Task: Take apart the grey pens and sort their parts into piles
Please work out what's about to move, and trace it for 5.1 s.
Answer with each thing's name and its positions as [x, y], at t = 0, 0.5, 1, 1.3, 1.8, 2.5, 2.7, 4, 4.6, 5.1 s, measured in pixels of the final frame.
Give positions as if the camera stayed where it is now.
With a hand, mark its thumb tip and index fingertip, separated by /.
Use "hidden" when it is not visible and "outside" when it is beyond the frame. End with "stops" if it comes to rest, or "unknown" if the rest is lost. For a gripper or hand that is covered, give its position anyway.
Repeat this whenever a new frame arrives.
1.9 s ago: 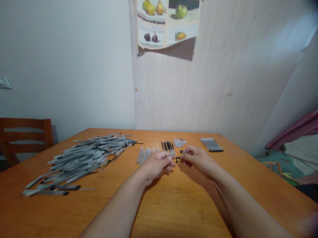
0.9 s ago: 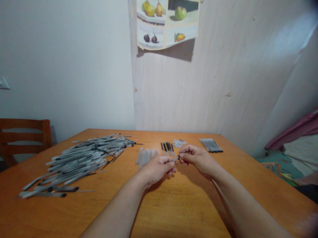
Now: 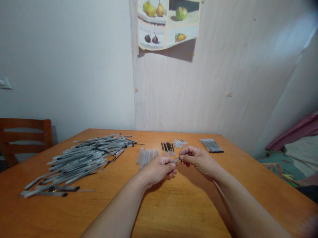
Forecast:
right hand: [180, 157]/[182, 157] [180, 156]/[179, 157] [180, 157]/[183, 162] [180, 157]/[182, 162] [179, 155]/[183, 164] [181, 151]/[182, 159] [178, 154]/[181, 159] [178, 154]/[183, 163] [182, 150]/[183, 160] [178, 155]/[184, 164]

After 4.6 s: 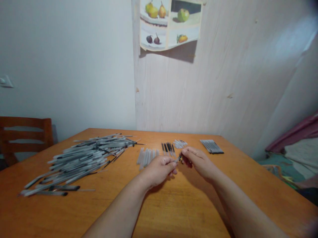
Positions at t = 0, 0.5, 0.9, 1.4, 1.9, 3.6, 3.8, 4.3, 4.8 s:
grey pen: [174, 163] [174, 164] [174, 163] [173, 162] [173, 162] [161, 152] [159, 152] [162, 154] [164, 154]
small black end plug: [180, 159] [178, 160] [180, 159] [178, 157] [178, 158] [158, 137] [156, 138] [158, 138] [161, 138]
left hand: [178, 164]/[178, 171] [179, 167]/[176, 173] [178, 165]/[178, 171] [178, 163]/[179, 170] [175, 165]/[174, 172] [162, 143]/[162, 142] [160, 145]/[161, 143] [162, 146]/[163, 144] [165, 146]/[166, 144]
right hand: [183, 151]/[184, 160] [179, 155]/[184, 164] [182, 151]/[185, 165] [179, 154]/[182, 161] [179, 154]/[183, 162] [195, 152]/[194, 157] [194, 152]/[193, 157] [190, 147]/[188, 143] [187, 146]/[183, 141]

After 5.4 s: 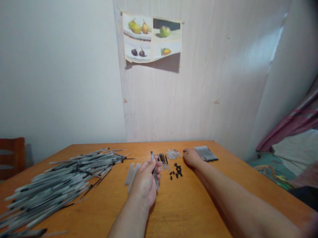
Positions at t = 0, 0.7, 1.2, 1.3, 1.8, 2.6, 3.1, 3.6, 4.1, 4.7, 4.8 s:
grey pen: [155, 171] [155, 170] [151, 166] [149, 165] [142, 165] [145, 167] [150, 167] [151, 169] [152, 169] [157, 162] [157, 162]
small black end plug: [152, 152] [152, 152] [146, 150] [143, 148] [129, 153] [133, 155] [136, 156] [137, 157] [137, 159] [144, 149] [146, 148]
clear pen cap: [184, 152] [182, 154] [179, 156] [178, 156] [159, 182] [160, 181] [163, 178] [165, 180] [164, 179] [168, 176] [168, 175]
left hand: [156, 161]/[157, 157] [156, 161]/[157, 158] [151, 158]/[152, 155] [149, 156]/[149, 154] [137, 152]/[142, 155] [140, 153]/[145, 157] [144, 155]/[150, 159] [145, 155]/[151, 162] [145, 157]/[151, 165] [160, 160]/[161, 158] [161, 160]/[161, 158]

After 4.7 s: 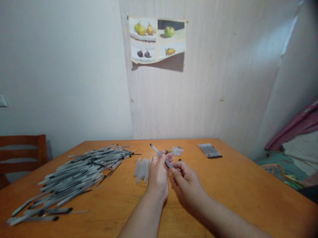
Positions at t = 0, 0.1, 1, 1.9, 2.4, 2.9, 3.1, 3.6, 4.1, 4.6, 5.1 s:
grey pen: [162, 157] [162, 156] [177, 161] [191, 149] [202, 150] stops
small black end plug: [151, 145] [152, 144] hidden [180, 139] hidden hidden hidden hidden hidden hidden hidden
clear pen cap: [172, 169] [172, 168] [185, 159] [199, 156] hidden hidden hidden hidden hidden hidden hidden
left hand: [165, 154]/[165, 153] [166, 154]/[166, 153] [175, 166]/[178, 163] [169, 164]/[168, 153] [168, 163]/[167, 155] [168, 162]/[167, 155] [168, 162]/[167, 155] [168, 163]/[167, 156] [168, 163]/[167, 156] [168, 162]/[166, 156] [161, 158]/[161, 153]
right hand: [172, 170]/[170, 170] [172, 170]/[170, 170] [187, 157]/[185, 161] [200, 155]/[200, 160] [210, 155]/[209, 158] [208, 156]/[209, 158] [208, 156]/[209, 158] [208, 157]/[210, 159] [209, 157]/[210, 159] [214, 154]/[213, 157] [216, 155]/[214, 158]

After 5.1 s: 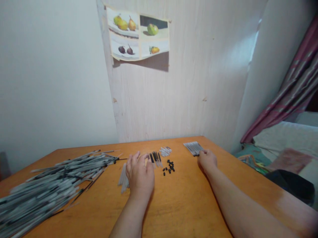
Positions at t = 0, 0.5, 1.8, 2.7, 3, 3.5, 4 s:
empty translucent grey pen barrel: hidden hidden [143, 175] [149, 171] [150, 169] [157, 162] [159, 161]
left hand: [148, 162]/[148, 156] [133, 156]/[133, 153] [122, 157]/[122, 157] [125, 158]/[126, 158] [130, 157]/[130, 157] [154, 166]/[155, 160] [161, 167]/[159, 164]
right hand: [202, 153]/[200, 155] [192, 150]/[191, 152] [147, 183]/[148, 185] [156, 176]/[160, 177] [159, 170]/[163, 174] [161, 163]/[164, 163] [162, 161]/[165, 161]

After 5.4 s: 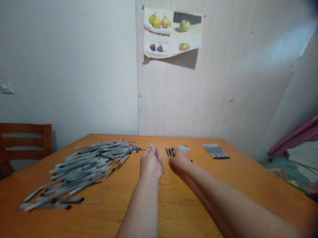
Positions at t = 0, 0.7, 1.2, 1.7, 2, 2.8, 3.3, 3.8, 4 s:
empty translucent grey pen barrel: [158, 158] [158, 157] [158, 158] [159, 157] [165, 158] [169, 159] [174, 158] stops
black ink refill: [167, 152] [167, 151] [166, 153] [167, 150] [170, 151] [185, 144] [197, 144] [197, 145] [194, 148]
left hand: [155, 148]/[155, 147] [155, 148]/[156, 148] [156, 148]/[157, 148] [166, 148]/[164, 151] [175, 150]/[173, 154] [179, 155]/[177, 152] [178, 162]/[182, 160] stops
right hand: [173, 160]/[172, 159] [170, 157]/[170, 155] [169, 158]/[169, 156] [170, 153]/[173, 159] [174, 158]/[178, 163] [196, 145]/[194, 145] [211, 138]/[209, 135] [209, 138]/[207, 136] [205, 140]/[204, 137]

